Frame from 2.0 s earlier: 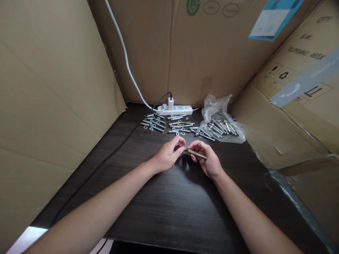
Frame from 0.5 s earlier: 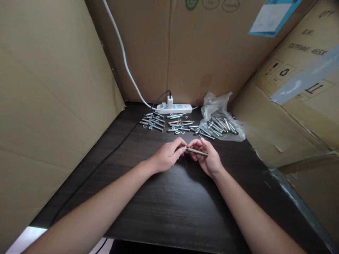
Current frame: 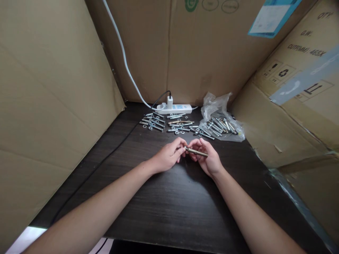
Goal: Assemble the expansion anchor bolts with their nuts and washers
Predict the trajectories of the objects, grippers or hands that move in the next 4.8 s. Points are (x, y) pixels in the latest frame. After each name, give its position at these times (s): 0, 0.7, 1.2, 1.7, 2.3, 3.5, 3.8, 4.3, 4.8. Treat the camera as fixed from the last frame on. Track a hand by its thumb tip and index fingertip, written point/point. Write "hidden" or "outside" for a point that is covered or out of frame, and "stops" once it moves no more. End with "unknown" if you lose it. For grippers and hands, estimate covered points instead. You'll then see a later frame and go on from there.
left hand: (185, 150)/(187, 149) (183, 144)/(181, 155) (186, 148)/(183, 157) (186, 151)/(183, 152) (185, 146)/(178, 154) (185, 149)/(182, 153) (182, 152)/(186, 149) (180, 154)/(186, 147) (185, 151)/(186, 151)
right hand: (200, 139)/(191, 147) (200, 139)/(190, 148) (201, 139)/(191, 148) (193, 142)/(190, 149) (190, 144)/(191, 154) stops

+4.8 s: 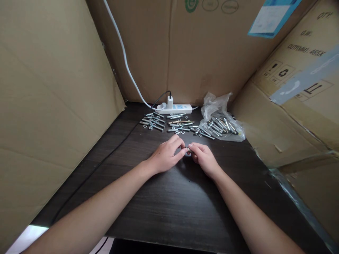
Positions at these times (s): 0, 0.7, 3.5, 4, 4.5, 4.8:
left hand: (185, 151)/(186, 151) (180, 148)/(181, 148) (174, 145)/(176, 149) (174, 145)/(177, 148) (174, 145)/(177, 148) (171, 142)/(175, 142)

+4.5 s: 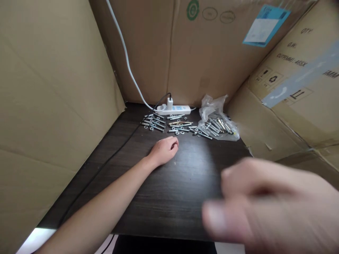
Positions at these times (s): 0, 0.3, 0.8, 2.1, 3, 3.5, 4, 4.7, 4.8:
silver threaded anchor bolt: hidden hidden hidden (191, 142) (197, 140) (197, 140) (190, 143) (186, 147) (187, 147)
metal expansion sleeve: hidden hidden hidden (177, 135) (179, 138) (179, 137) (180, 137) (182, 141) (182, 141)
left hand: (175, 145)/(178, 148) (172, 142)/(176, 142) (169, 138)/(172, 131) (174, 138)/(176, 136) (176, 141)/(178, 139) (177, 141)/(178, 139) (176, 139)/(179, 137) (177, 140)/(183, 137) (178, 140)/(182, 135)
right hand: (215, 189)/(208, 185) (202, 128)/(194, 128) (183, 129)/(183, 128) (191, 145)/(192, 143) (197, 138)/(196, 139) (197, 138)/(196, 140) (189, 147)/(189, 151) (186, 149)/(183, 150) (186, 150)/(183, 149)

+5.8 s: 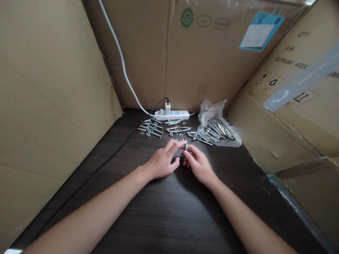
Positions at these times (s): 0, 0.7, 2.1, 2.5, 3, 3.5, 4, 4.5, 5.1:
silver threaded anchor bolt: (186, 150) (193, 143) (189, 148) (188, 148) (188, 149) (190, 147) (187, 148) (192, 144) (190, 145)
metal expansion sleeve: (186, 153) (193, 146) (192, 150) (191, 151) (191, 151) (192, 150) (190, 151) (194, 148) (193, 149)
left hand: (177, 158)/(186, 142) (178, 148)/(185, 140) (179, 144)/(179, 145) (183, 145)/(186, 143) (182, 145)/(186, 144) (181, 147)/(191, 140) (182, 145)/(183, 146) (178, 145)/(181, 141) (181, 151)/(185, 147)
right hand: (185, 152)/(181, 150) (191, 147)/(188, 146) (189, 151)/(187, 150) (189, 151)/(186, 150) (188, 151)/(186, 150) (190, 150)/(187, 149) (188, 151)/(185, 150) (192, 148)/(189, 148) (190, 149)/(188, 149)

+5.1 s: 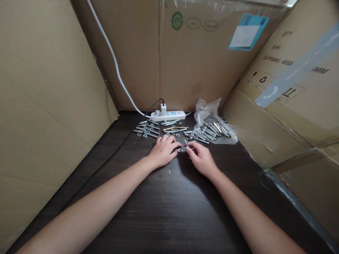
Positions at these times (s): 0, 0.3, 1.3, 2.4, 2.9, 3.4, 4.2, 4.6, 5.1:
small silver washer: (180, 150) (181, 149) (182, 143) (181, 146) (183, 147) (187, 147) (186, 148) (185, 149) hidden
left hand: (178, 151)/(182, 147) (179, 152)/(181, 149) (180, 144)/(182, 143) (179, 143)/(181, 143) (181, 146)/(183, 146) (172, 147)/(174, 143) (173, 149)/(174, 147) (172, 149)/(172, 148) (181, 147)/(180, 148)

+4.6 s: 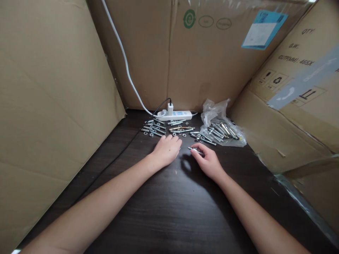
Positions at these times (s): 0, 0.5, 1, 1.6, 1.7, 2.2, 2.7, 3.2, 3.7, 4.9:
silver threaded anchor bolt: (195, 151) (196, 151) (196, 150) (194, 150) (194, 150) (195, 151) (194, 153) (190, 158) stops
metal expansion sleeve: (199, 152) (199, 152) (199, 152) hidden hidden hidden (197, 155) (193, 159) stops
small silver washer: (192, 150) hidden hidden hidden hidden hidden hidden (186, 156) stops
small spring washer: hidden (189, 147) (191, 148) (192, 148) (192, 149) (192, 150) (189, 152) (185, 156) stops
silver hex nut: (177, 149) (177, 149) (177, 149) (177, 149) (177, 149) (177, 149) (179, 150) (184, 154) stops
left hand: (179, 149)/(179, 148) (189, 147)/(187, 149) (190, 148)/(189, 149) (189, 150)/(192, 149) (189, 152)/(193, 149) (177, 153)/(177, 146) (182, 150)/(177, 154) (184, 156)/(181, 158) (181, 156)/(183, 153) (181, 161)/(184, 155)
right hand: (192, 151)/(190, 151) (192, 151)/(191, 151) (192, 151)/(189, 151) (194, 149)/(191, 151) (193, 149)/(190, 151) (192, 151)/(191, 153) (190, 153)/(190, 155) (185, 160)/(186, 159) stops

